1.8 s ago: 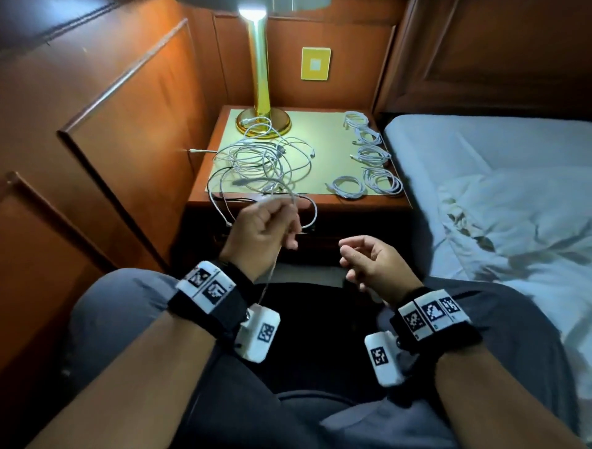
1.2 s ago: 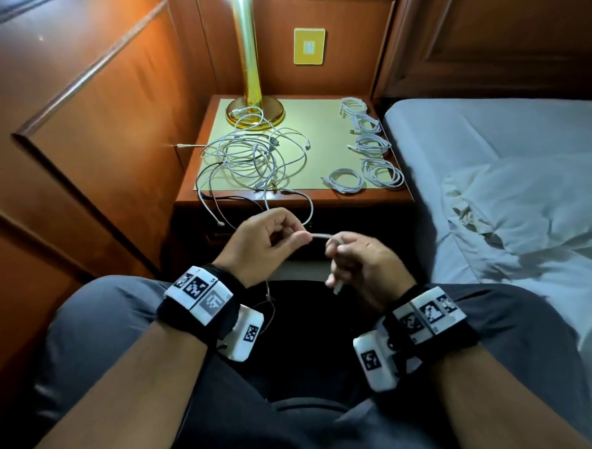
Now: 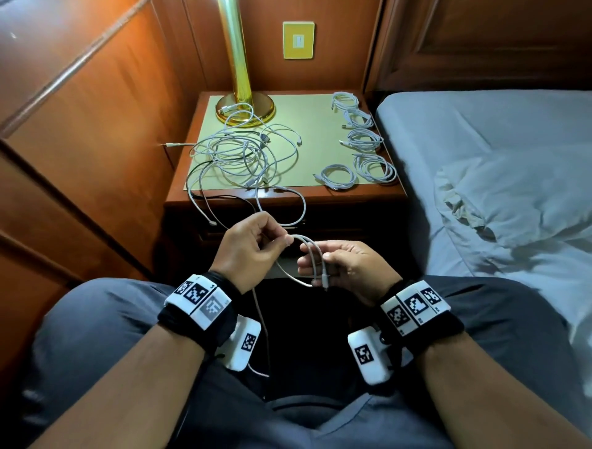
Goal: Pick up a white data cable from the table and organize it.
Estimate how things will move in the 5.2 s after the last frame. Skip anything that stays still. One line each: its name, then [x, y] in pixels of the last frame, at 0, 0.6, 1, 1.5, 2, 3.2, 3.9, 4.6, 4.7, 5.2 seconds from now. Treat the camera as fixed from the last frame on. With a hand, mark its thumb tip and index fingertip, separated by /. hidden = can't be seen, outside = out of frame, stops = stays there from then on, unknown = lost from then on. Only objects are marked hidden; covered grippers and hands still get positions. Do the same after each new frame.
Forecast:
white data cable: [301, 256] [306, 262] [304, 264] [314, 257] [328, 244] [321, 254] [312, 263] [320, 260] [327, 246] [334, 244]
left hand: [291, 238]/[281, 240] [299, 243]/[290, 243] [298, 242]/[291, 242] [294, 241]/[296, 236] [287, 259]/[297, 255] [303, 246]/[304, 243] [299, 240]/[297, 244] [300, 240]/[298, 239] [285, 237]/[288, 233] [293, 272]/[310, 273]
right hand: [323, 258]/[303, 250] [312, 262]/[316, 260] [321, 259]/[311, 258] [331, 236]/[327, 241] [349, 227]/[342, 231] [341, 225]/[333, 240] [326, 247]/[311, 249] [341, 224]/[336, 243] [359, 215]/[353, 233] [346, 230]/[339, 243]

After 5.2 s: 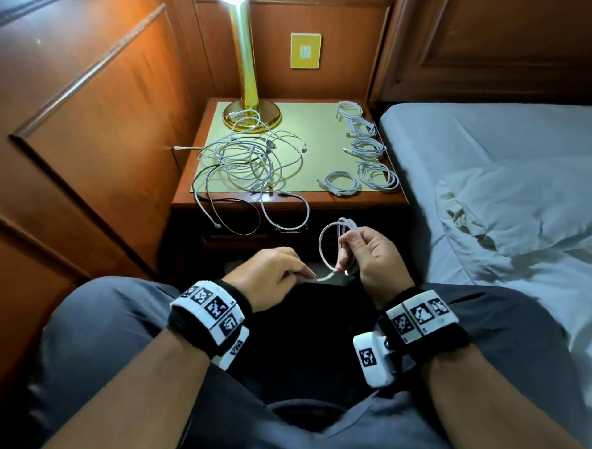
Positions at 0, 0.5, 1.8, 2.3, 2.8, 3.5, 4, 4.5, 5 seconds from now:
white data cable: [337, 248] [316, 281] [318, 289] [317, 280] [319, 271] [323, 261] [321, 258] [330, 260] [314, 263]
left hand: [296, 274]/[312, 276] [317, 262]/[308, 239] [294, 237]/[302, 234] [307, 247]/[313, 260] [312, 281]/[325, 266] [314, 256]/[317, 251] [314, 256]/[318, 247] [316, 263]/[317, 252] [297, 248]/[304, 247]
right hand: [349, 235]/[342, 247] [320, 247]/[321, 269] [315, 252]/[315, 277] [324, 243]/[320, 270] [326, 242]/[324, 260] [338, 232]/[334, 252] [338, 231]/[333, 250] [355, 227]/[344, 243] [335, 242]/[322, 254]

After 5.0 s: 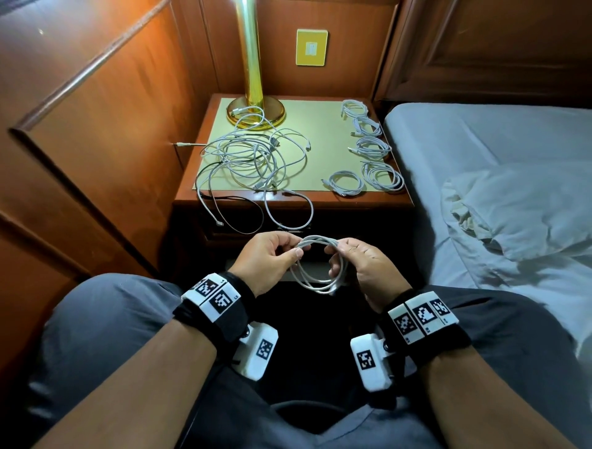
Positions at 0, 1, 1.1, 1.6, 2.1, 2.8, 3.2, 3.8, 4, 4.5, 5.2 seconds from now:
white data cable: [318, 264] [313, 265] [313, 264] [312, 256] [317, 256] [322, 262] [318, 256] [330, 251] [332, 251] [322, 265] [313, 250]
left hand: [301, 249]/[309, 248] [305, 247]/[310, 255] [299, 247]/[309, 251] [293, 228]/[306, 241] [295, 226]/[309, 246] [307, 259]/[312, 258] [307, 256]/[319, 241] [294, 265]/[324, 238] [305, 266]/[324, 243] [309, 246]/[313, 247] [293, 224]/[298, 232]
right hand: [341, 244]/[326, 255] [336, 239]/[331, 250] [333, 243]/[325, 253] [332, 246]/[322, 251] [334, 242]/[325, 246] [338, 240]/[330, 248] [341, 231]/[327, 251] [360, 223]/[344, 237] [359, 224]/[345, 238] [333, 233]/[321, 246] [347, 238]/[351, 235]

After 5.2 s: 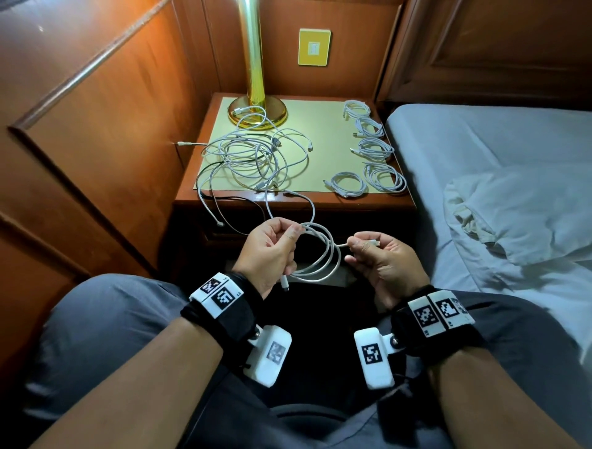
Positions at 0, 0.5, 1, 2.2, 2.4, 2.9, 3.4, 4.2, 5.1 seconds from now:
white data cable: [314, 252] [308, 251] [318, 258] [305, 255] [312, 255] [320, 245] [319, 241] [325, 244] [314, 237]
left hand: [295, 226]/[299, 234] [286, 223]/[293, 229] [305, 229]/[311, 238] [291, 225]/[294, 226] [294, 231]/[301, 233] [302, 239]/[303, 231] [303, 240]/[300, 227] [302, 246]/[309, 231] [300, 229]/[300, 225]
right hand: [350, 240]/[354, 238] [325, 252]/[323, 241] [329, 264]/[336, 247] [319, 259]/[317, 268] [326, 251]/[324, 262] [335, 242]/[332, 244] [336, 241]/[334, 246] [331, 250]/[330, 253] [328, 242]/[326, 244]

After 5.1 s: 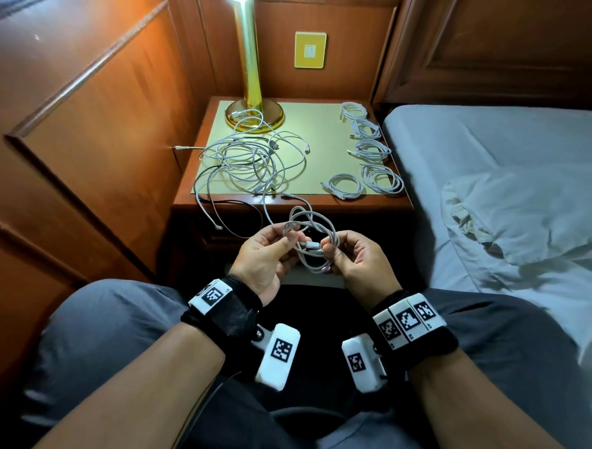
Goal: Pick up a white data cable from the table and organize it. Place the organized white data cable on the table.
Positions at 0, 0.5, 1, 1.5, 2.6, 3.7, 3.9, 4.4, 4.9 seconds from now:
white data cable: [312, 240] [317, 241] [320, 237] [318, 241] [338, 140] [333, 155] [329, 148] stops
white data cable: [276, 181] [276, 181] [276, 181] [276, 181] [276, 181] [276, 181] [276, 181] [276, 181] [259, 150]
left hand: [297, 233]/[297, 228] [295, 244]/[312, 229] [299, 232]/[305, 224] [296, 234]/[301, 230] [304, 144]/[305, 144] [281, 146]/[285, 145] [269, 150]/[271, 149] [262, 192]/[258, 193] [255, 179]/[251, 182]
right hand: [325, 244]/[323, 247] [330, 237]/[329, 247] [335, 235]/[333, 243] [332, 242]/[329, 243] [356, 140]/[354, 144] [348, 151]/[349, 164] [338, 133]/[340, 142] [290, 193]/[293, 192] [290, 185]/[291, 184]

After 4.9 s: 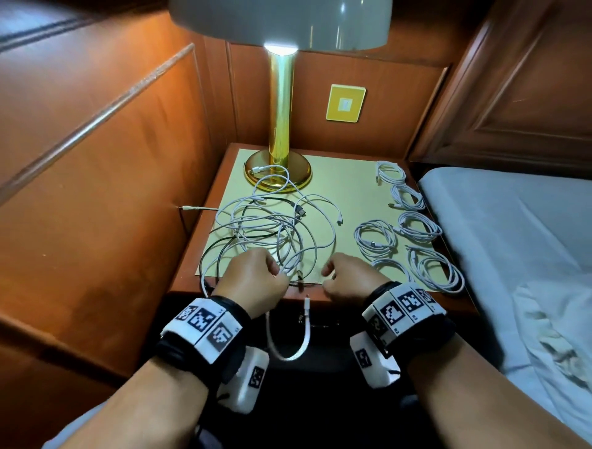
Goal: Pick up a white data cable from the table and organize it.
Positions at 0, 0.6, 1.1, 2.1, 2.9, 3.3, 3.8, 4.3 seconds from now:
white data cable: [298, 257] [302, 250] [304, 229] [307, 168] [316, 63] [285, 41] [282, 92] [301, 97]
left hand: [282, 273]/[276, 276] [283, 278]/[277, 279] [303, 241]/[300, 214] [287, 219]/[279, 206] [299, 129]/[310, 106] [266, 107]/[276, 114] [265, 96]/[276, 97] [272, 184]/[274, 200]
right hand: [324, 279]/[324, 274] [329, 216]/[322, 207] [325, 202]/[339, 182] [361, 164]/[371, 170] outside [374, 10]/[398, 19] [281, 151]/[298, 147] [326, 114]/[329, 114]

